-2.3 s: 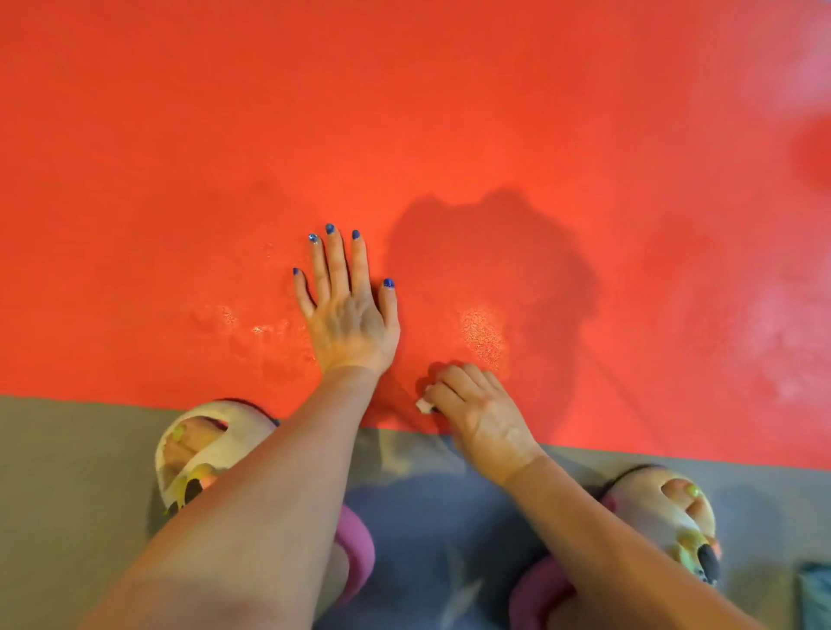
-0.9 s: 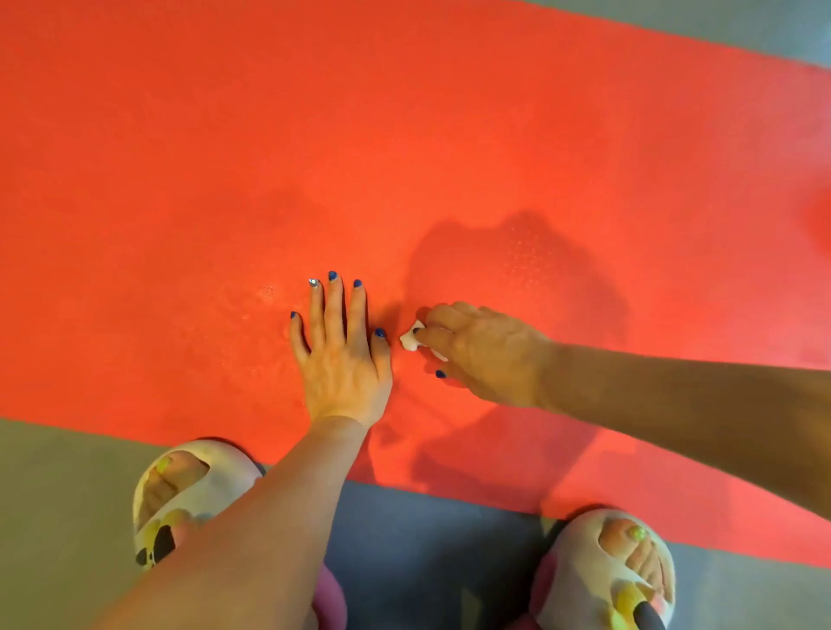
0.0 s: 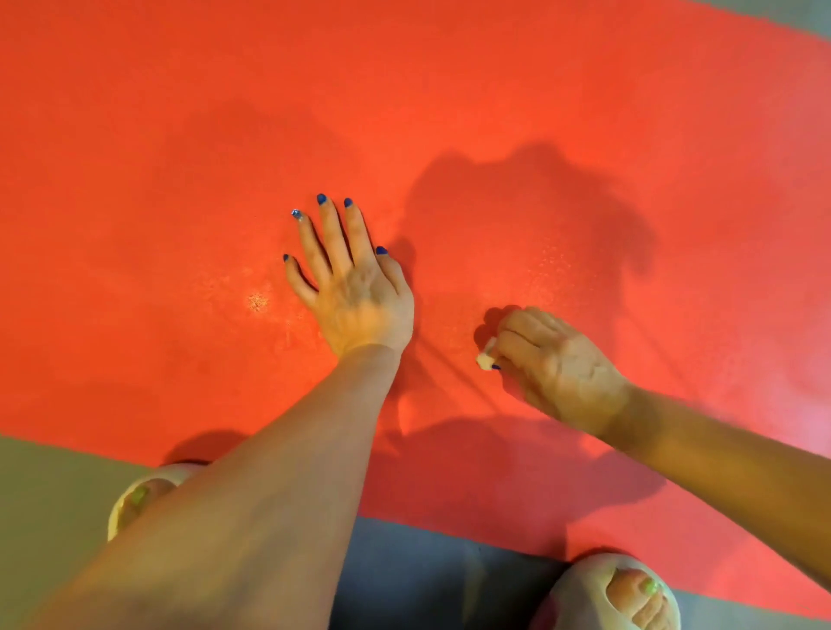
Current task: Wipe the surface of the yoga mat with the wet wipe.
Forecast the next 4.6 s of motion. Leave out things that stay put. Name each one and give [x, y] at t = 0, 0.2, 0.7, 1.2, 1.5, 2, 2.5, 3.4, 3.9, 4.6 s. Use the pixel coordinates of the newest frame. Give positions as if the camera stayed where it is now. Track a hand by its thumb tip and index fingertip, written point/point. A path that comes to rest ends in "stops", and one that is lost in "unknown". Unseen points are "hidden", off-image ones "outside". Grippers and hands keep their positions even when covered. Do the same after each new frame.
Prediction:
crumpled white wet wipe: [487, 359] [417, 294] [434, 260] [528, 257] [492, 229] [482, 162] [447, 125] [543, 62] outside [586, 27]
left hand: [373, 254]/[341, 206] [371, 259]/[341, 211] [369, 258]/[339, 207] [375, 247]/[342, 206] [385, 238]/[346, 204] [388, 237]/[349, 191] [394, 236]/[365, 185] [395, 234]/[365, 187] [395, 238]/[364, 189] [397, 242]/[364, 192]
right hand: [498, 354]/[484, 348] [428, 291]/[429, 285] [448, 254]/[448, 254] [552, 257]/[544, 259] [515, 225]/[507, 229] [492, 161]/[490, 174] [457, 128]/[463, 141] [564, 66]/[563, 58] outside [605, 28]/[606, 31]

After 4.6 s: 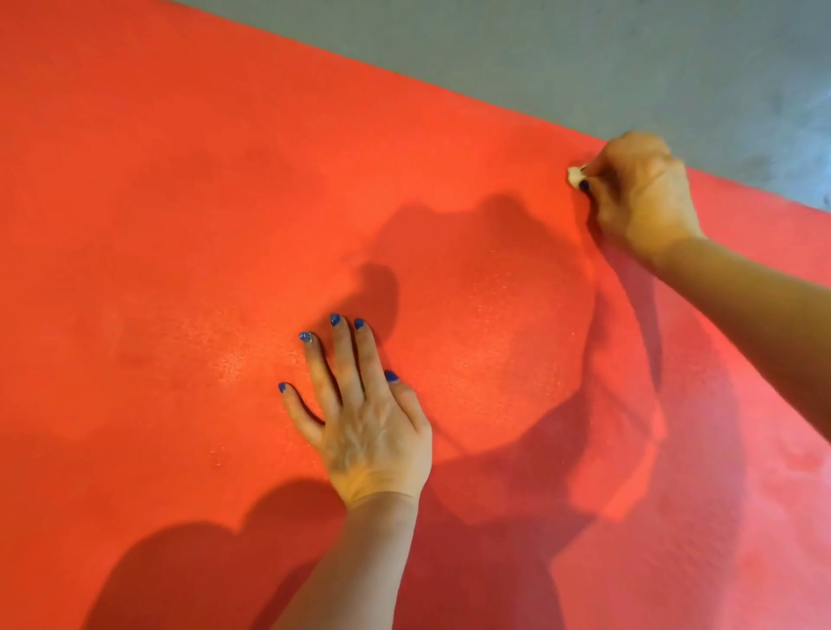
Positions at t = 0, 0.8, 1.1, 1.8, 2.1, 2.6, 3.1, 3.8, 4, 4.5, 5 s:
crumpled white wet wipe: [575, 177] [588, 249] [586, 249] [586, 171] [719, 196] [666, 237] [620, 305] [594, 308] [596, 308] [564, 290] [572, 326]
left hand: [383, 383]/[350, 328] [380, 380]/[349, 326] [420, 381]/[406, 321] [511, 368]/[495, 312] [509, 369]/[494, 311] [510, 368]/[494, 312] [514, 372]/[496, 311] [513, 371]/[497, 311] [507, 375]/[496, 319] [459, 411]/[442, 352] [460, 413]/[443, 353]
right hand: [594, 180]/[594, 181] [602, 261]/[593, 259] [598, 259]/[594, 258] [600, 171]/[594, 178] [743, 196]/[732, 208] [686, 251]/[675, 249] [641, 309]/[622, 308] [628, 318]/[611, 317] [624, 312]/[610, 314] [589, 293]/[579, 291] [594, 334]/[580, 327]

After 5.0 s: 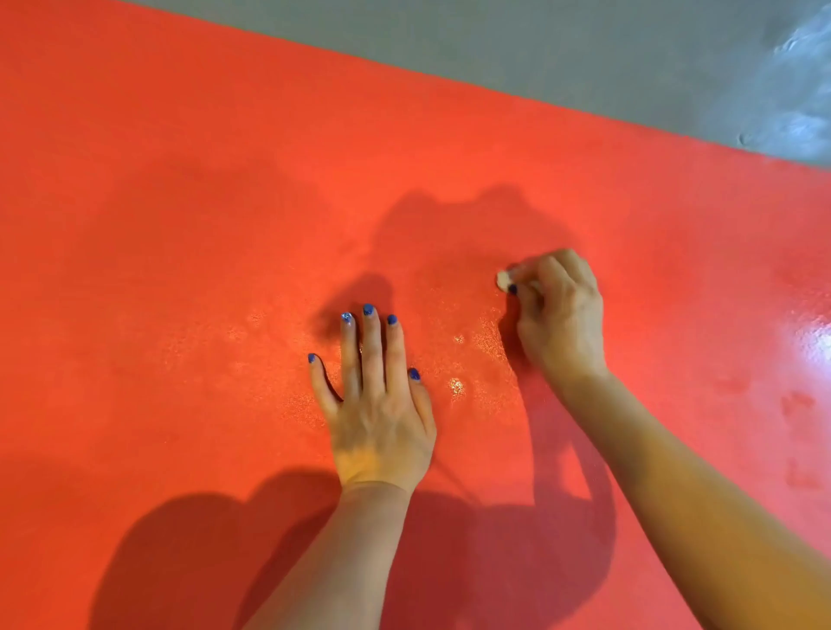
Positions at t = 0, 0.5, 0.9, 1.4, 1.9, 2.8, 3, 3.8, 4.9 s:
crumpled white wet wipe: [504, 281] [500, 258] [470, 353] [544, 347] [537, 391] [573, 397] [474, 418] [526, 490] [520, 533]
left hand: [404, 374]/[382, 319] [403, 372]/[379, 319] [400, 373]/[381, 321] [402, 373]/[380, 319] [400, 371]/[380, 319] [383, 469]/[370, 408] [381, 470]/[370, 409] [384, 466]/[371, 407] [388, 553]/[372, 486]
right hand: [525, 286]/[511, 281] [516, 264]/[513, 266] [493, 352]/[487, 360] [565, 360]/[552, 353] [559, 393]/[547, 392] [596, 414]/[581, 399] [493, 438]/[472, 426] [548, 484]/[540, 491] [542, 547]/[518, 534]

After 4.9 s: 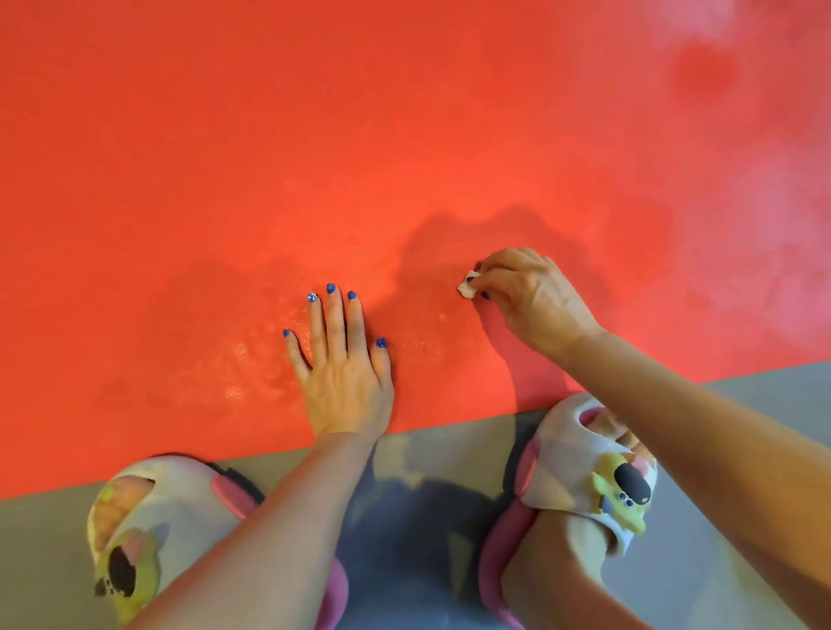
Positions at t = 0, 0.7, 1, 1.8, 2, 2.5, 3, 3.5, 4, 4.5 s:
crumpled white wet wipe: [467, 286] [440, 287] [464, 298] [488, 326] [445, 342] [433, 378] [421, 405] [487, 395] [495, 369] [492, 362]
left hand: [373, 342]/[343, 295] [370, 343]/[343, 301] [371, 341]/[344, 299] [370, 339]/[343, 295] [370, 339]/[344, 297] [370, 341]/[344, 296] [368, 340]/[343, 297] [369, 342]/[345, 296] [402, 325]/[381, 283] [433, 282]/[399, 238]
right hand: [485, 287]/[468, 290] [456, 288]/[445, 292] [484, 299]/[472, 298] [504, 320]/[500, 323] [461, 341]/[451, 350] [443, 373]/[436, 378] [434, 395]/[427, 402] [521, 408]/[493, 397] [520, 370]/[504, 379] [512, 356]/[500, 373]

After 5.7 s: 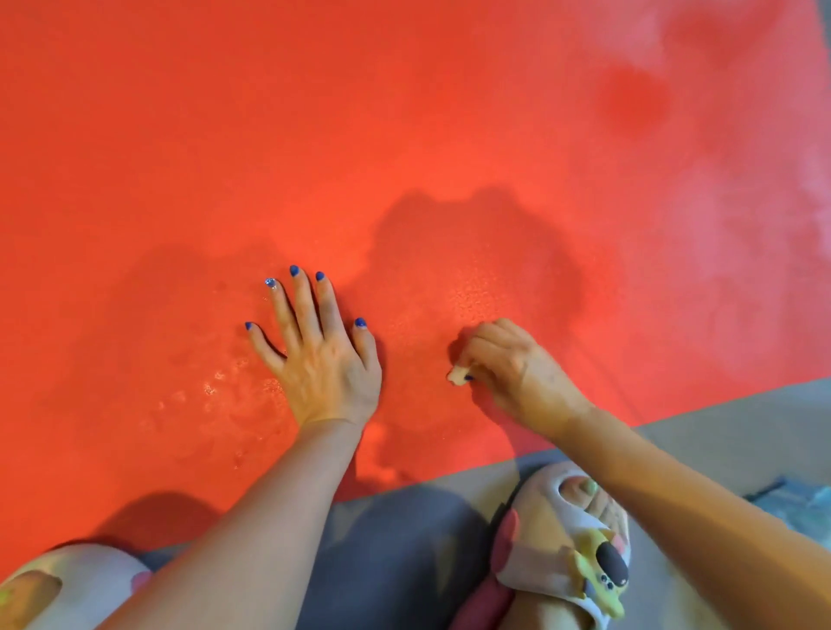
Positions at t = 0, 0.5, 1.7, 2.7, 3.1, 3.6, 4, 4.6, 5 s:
crumpled white wet wipe: [458, 375] [476, 306] [493, 240] [478, 188] [480, 189] [480, 123] [431, 122] [444, 99] [348, 101]
left hand: [350, 323]/[311, 279] [349, 324]/[311, 280] [321, 235]/[279, 194] [320, 239]/[278, 198] [329, 198]/[289, 156] stops
right hand: [477, 369]/[462, 370] [489, 306]/[487, 305] [508, 249]/[507, 251] [492, 196]/[491, 191] [494, 196]/[494, 197] [494, 130]/[495, 135] [441, 121]/[443, 127] [455, 104]/[457, 101] [356, 93]/[372, 109]

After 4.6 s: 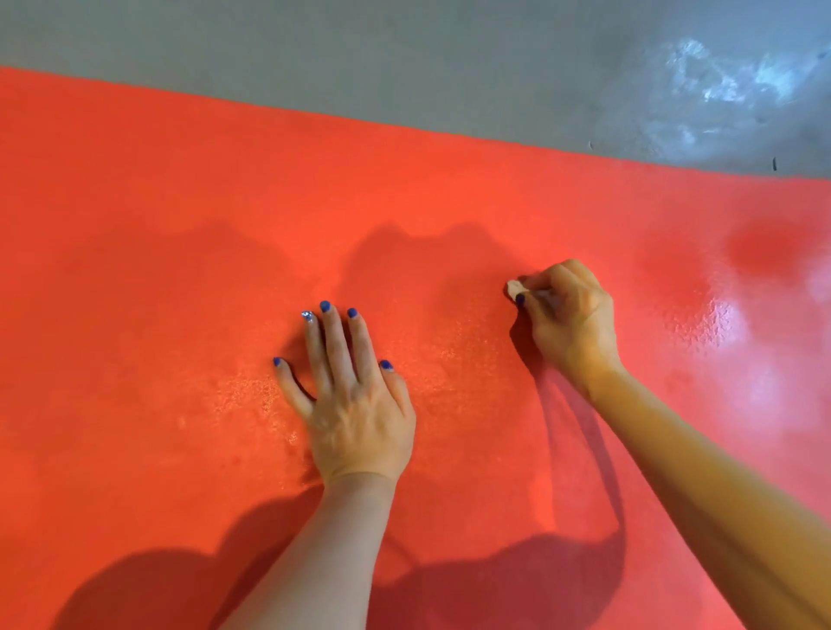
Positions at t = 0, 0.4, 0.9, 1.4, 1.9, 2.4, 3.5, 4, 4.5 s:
crumpled white wet wipe: [515, 290] [420, 281] [455, 239] [453, 188] [491, 150] [536, 165] [520, 152] [572, 162] [561, 202]
left hand: [374, 366]/[342, 316] [372, 371]/[342, 318] [372, 370]/[342, 317] [372, 368]/[342, 319] [374, 369]/[342, 321] [375, 369]/[345, 320] [444, 366]/[414, 316] stops
right hand: [525, 293]/[528, 293] [429, 274]/[441, 287] [465, 230]/[475, 243] [467, 188]/[472, 198] [498, 148]/[499, 158] [525, 241]/[546, 182] [522, 179]/[511, 175] [580, 174]/[567, 177] [565, 212]/[560, 219]

